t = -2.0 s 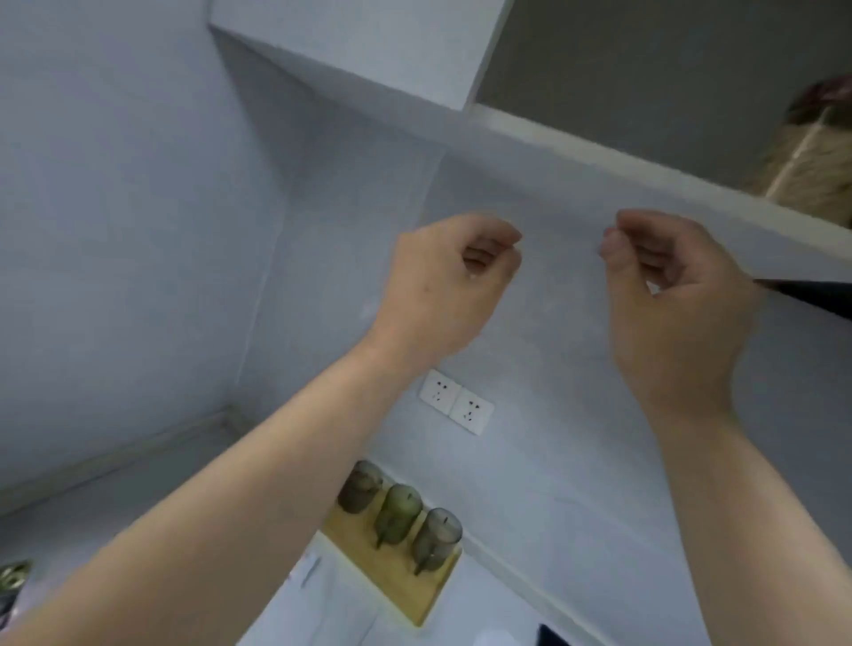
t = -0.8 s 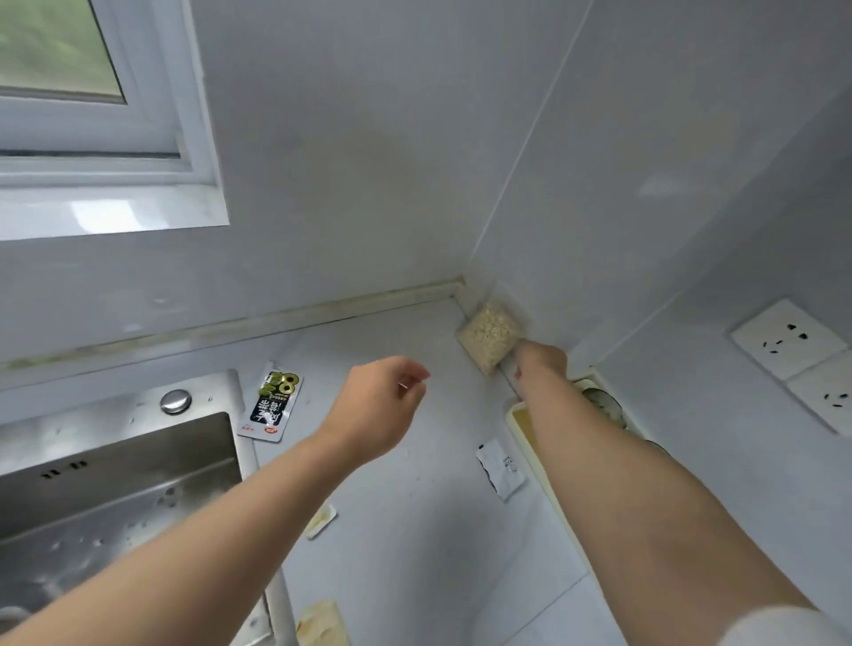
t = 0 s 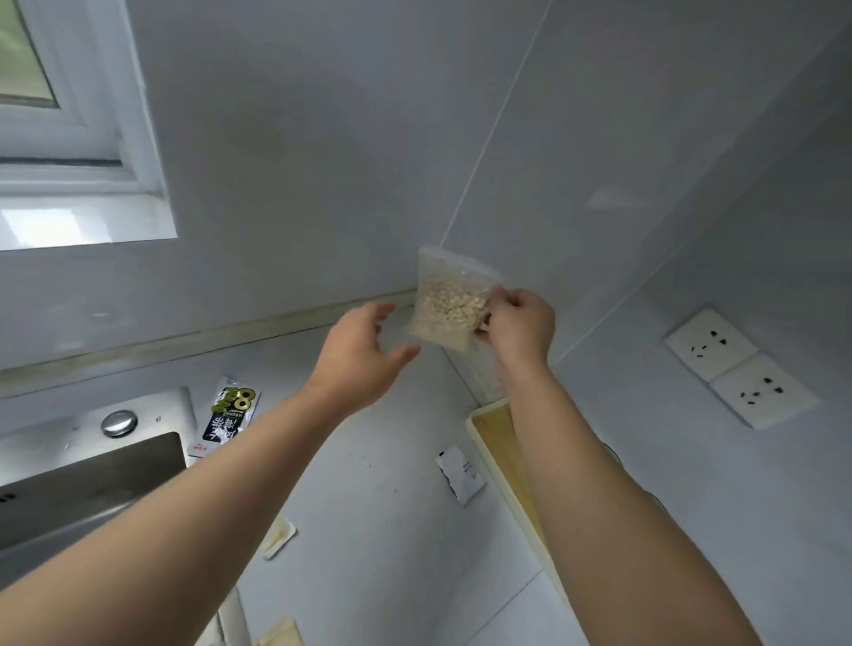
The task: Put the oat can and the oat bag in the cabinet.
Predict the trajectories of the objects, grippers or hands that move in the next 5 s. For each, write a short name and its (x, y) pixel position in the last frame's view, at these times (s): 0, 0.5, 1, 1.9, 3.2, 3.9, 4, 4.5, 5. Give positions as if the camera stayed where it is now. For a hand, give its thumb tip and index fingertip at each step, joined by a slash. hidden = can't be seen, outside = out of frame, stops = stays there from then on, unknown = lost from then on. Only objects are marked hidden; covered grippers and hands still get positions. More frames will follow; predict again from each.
clear zip bag of oats: (450, 304) (516, 184) hidden hidden hidden hidden hidden hidden hidden
left hand: (417, 342)/(390, 305) (516, 196)/(487, 180) unknown
right hand: (495, 287)/(490, 314) (617, 113)/(585, 159) unknown

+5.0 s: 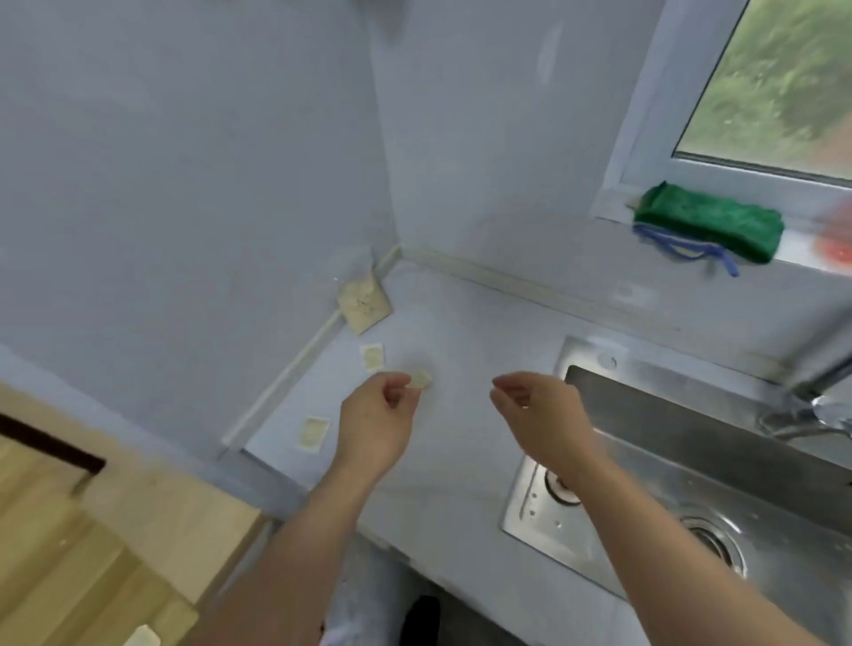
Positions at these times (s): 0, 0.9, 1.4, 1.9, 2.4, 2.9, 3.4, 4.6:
clear zip bag of oats: (362, 301) (355, 289) (374, 239) (716, 166) hidden hidden hidden hidden
left hand: (412, 388)/(409, 381) (352, 302)/(351, 305) (367, 256)/(364, 254) (682, 196)/(676, 169) unknown
right hand: (494, 390)/(491, 384) (372, 294)/(369, 288) (395, 256)/(393, 242) (745, 204)/(763, 163) unknown

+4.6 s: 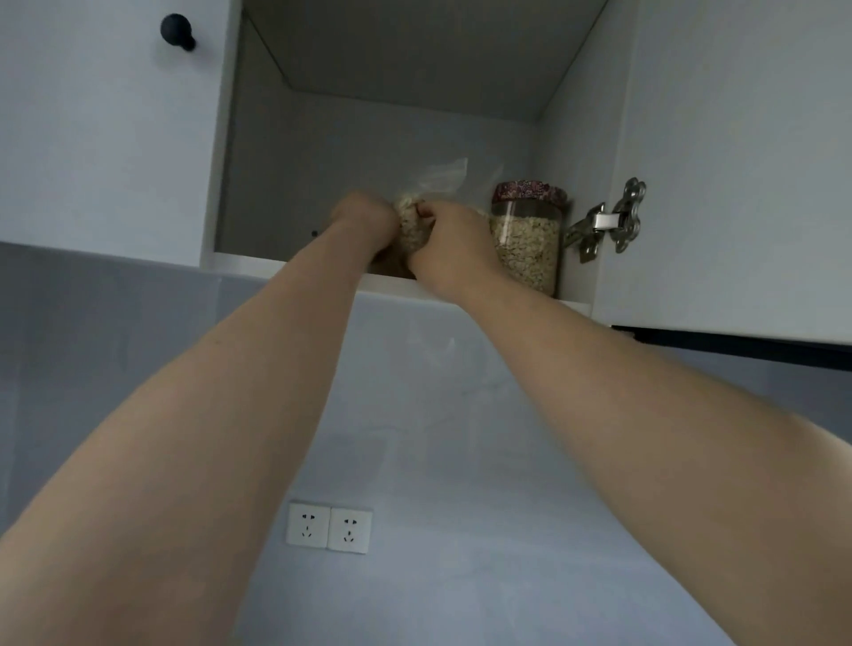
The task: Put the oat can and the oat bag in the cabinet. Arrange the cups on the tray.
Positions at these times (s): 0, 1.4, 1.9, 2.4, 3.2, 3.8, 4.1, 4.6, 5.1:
white cabinet door with black knob: (739, 153) hidden outside outside (448, 262) hidden hidden hidden hidden

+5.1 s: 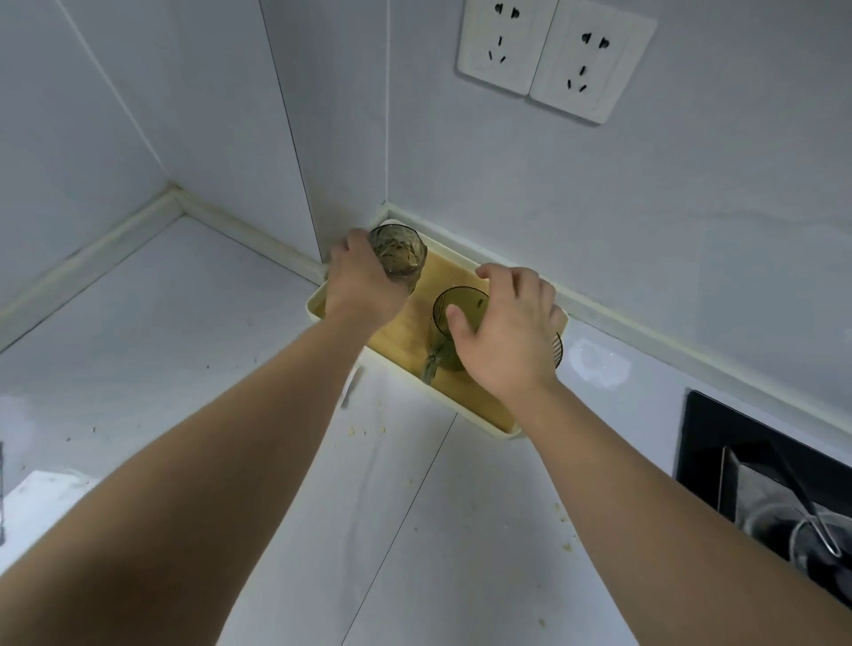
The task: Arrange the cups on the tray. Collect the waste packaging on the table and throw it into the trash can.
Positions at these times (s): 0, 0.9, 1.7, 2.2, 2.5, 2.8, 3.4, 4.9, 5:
smoky textured glass tumbler: (395, 257) (367, 293) (363, 295) (366, 293) (379, 296) (402, 302) stops
gray ribbed glass mug: (554, 350) (554, 350) (554, 350) (554, 350) (554, 350) (533, 338) (522, 339) stops
small metal spoon: hidden (407, 282) (577, 325) (570, 369) (550, 368) (534, 354) (519, 346) stops
left hand: (402, 283)/(367, 242) (385, 331)/(361, 256) (397, 313)/(366, 293) (404, 312)/(337, 271) (415, 315)/(354, 272) (435, 325)/(380, 274) (398, 377)/(360, 331) outside outside
right hand: (454, 305)/(481, 271) (427, 258)/(414, 264) (628, 327)/(616, 325) (602, 359)/(588, 358) (549, 358)/(559, 346) (515, 366)/(564, 339) (496, 398)/(532, 386) outside outside

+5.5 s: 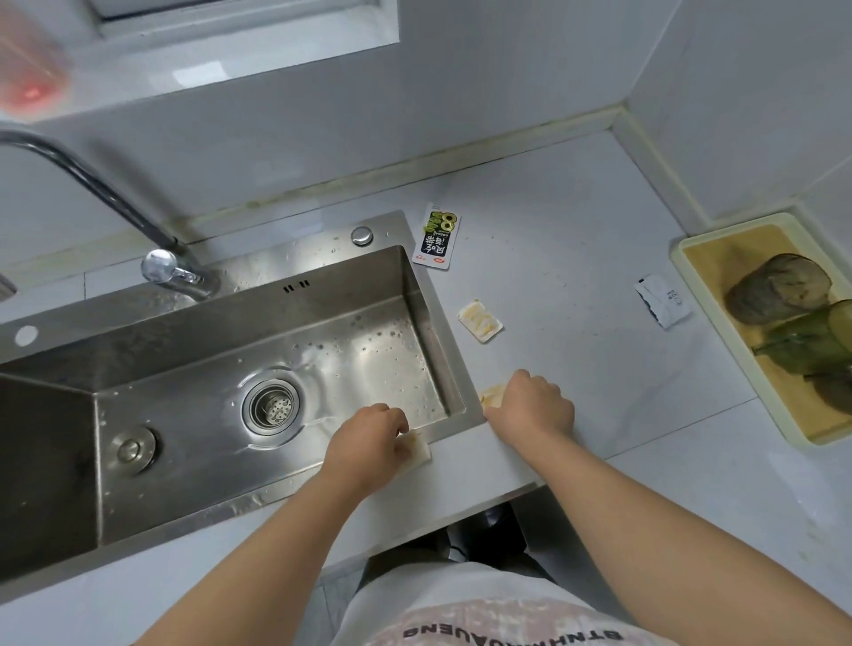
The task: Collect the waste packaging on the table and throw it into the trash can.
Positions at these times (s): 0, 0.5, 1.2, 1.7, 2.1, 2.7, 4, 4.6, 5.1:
black and green snack wrapper: (437, 237) (437, 237) (437, 237) (437, 237) (437, 237) (437, 237) (437, 236) (442, 212) (460, 258)
yellowish square sachet: (493, 397) (496, 393) (495, 365) (501, 366) (482, 355) (429, 345) (398, 318) (409, 304) hidden
pale cream sachet: (414, 449) (420, 431) (482, 376) hidden hidden hidden hidden hidden hidden
small white-edged yellow sachet: (481, 321) (481, 321) (481, 321) (481, 321) (481, 321) (471, 316) (388, 314) (397, 299) hidden
left hand: (406, 437)/(407, 425) (422, 426)/(408, 431) (489, 375)/(486, 369) (495, 359)/(494, 362) (476, 352)/(473, 351) (419, 344)/(417, 342) (382, 312)/(381, 315) (392, 301)/(390, 298) (447, 260)/(460, 261)
right hand: (496, 401)/(515, 387) (496, 395)/(508, 407) (495, 368)/(507, 360) (548, 336)/(556, 349) (541, 326)/(538, 332) (482, 314)/(491, 310) (439, 259)/(436, 255) (459, 214)/(457, 220) (496, 290)/(486, 280)

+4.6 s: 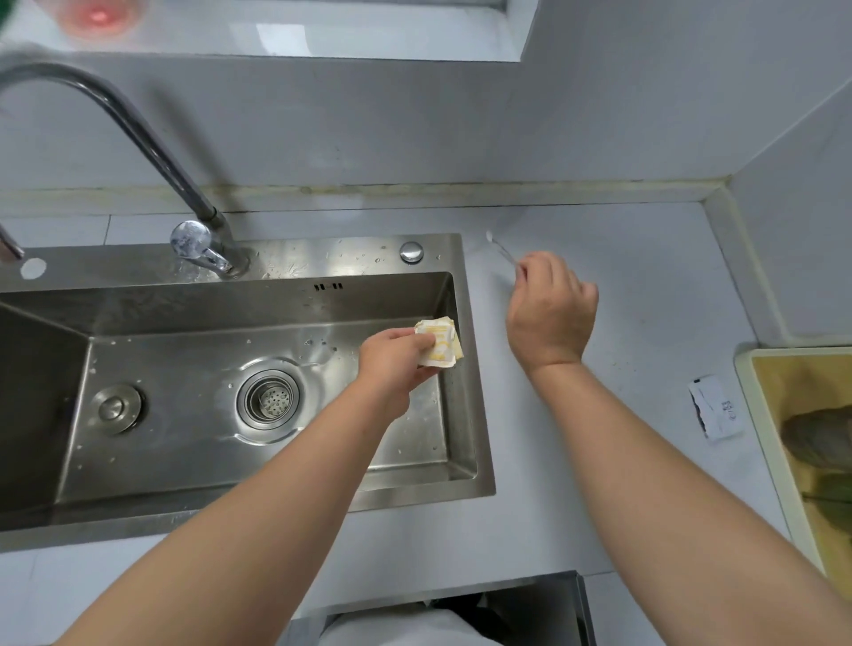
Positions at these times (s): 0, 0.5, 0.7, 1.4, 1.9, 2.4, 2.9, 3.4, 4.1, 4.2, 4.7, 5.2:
black and green snack wrapper: (507, 254) (521, 316) (536, 331) (595, 387) (596, 397) (599, 406) (575, 417) (447, 465) outside outside outside outside
torn white wrapper: (715, 408) (715, 408) (715, 408) (713, 404) (722, 402) (700, 405) (584, 404) (451, 413) outside outside hidden hidden
yellowish square sachet: (445, 342) hidden hidden hidden hidden hidden hidden hidden hidden hidden outside outside
left hand: (431, 342)/(429, 336) (507, 319)/(519, 322) (528, 329)/(524, 336) (584, 386)/(571, 384) (587, 395)/(572, 395) (588, 403)/(575, 401) (560, 402)/(553, 411) (452, 435)/(436, 444) outside outside outside outside
right hand: (532, 270)/(526, 274) (552, 368)/(544, 355) (559, 387)/(554, 376) (726, 416)/(743, 405) (722, 423)/(745, 416) (720, 426)/(715, 425) (608, 431)/(593, 442) (462, 451)/(456, 468) outside outside outside outside

